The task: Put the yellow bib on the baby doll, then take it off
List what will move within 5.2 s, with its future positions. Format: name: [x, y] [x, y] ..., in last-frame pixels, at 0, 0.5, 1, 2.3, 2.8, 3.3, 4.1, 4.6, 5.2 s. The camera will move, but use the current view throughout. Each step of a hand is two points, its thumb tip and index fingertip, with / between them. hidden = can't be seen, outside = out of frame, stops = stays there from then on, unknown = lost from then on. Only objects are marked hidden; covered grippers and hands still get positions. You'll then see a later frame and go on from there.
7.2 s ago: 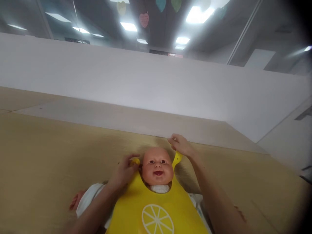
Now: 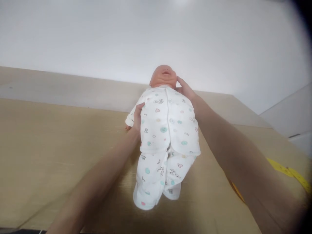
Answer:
baby doll in white pajamas: [167, 130] [166, 134] [164, 135] [160, 139] [157, 139] [158, 141] [158, 141] [157, 142] [157, 143]
left hand: [143, 104]/[145, 113] [149, 107]/[153, 111] [148, 110]/[153, 113] unknown

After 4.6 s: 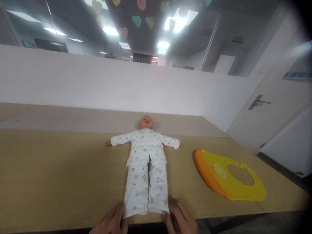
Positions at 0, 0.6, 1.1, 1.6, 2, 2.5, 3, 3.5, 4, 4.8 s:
right hand: [170, 214]/[167, 213] [179, 163]/[178, 169] [176, 145]/[177, 147] [177, 143]/[179, 147] [179, 142]/[180, 144] [167, 167]/[163, 160] [170, 157]/[170, 160] [168, 162]/[168, 163] [167, 163]/[167, 164] [163, 163]/[157, 156]

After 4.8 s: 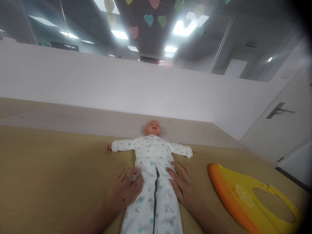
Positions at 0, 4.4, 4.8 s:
left hand: [140, 181]/[141, 179] [130, 171]/[130, 174] [132, 161]/[133, 160]

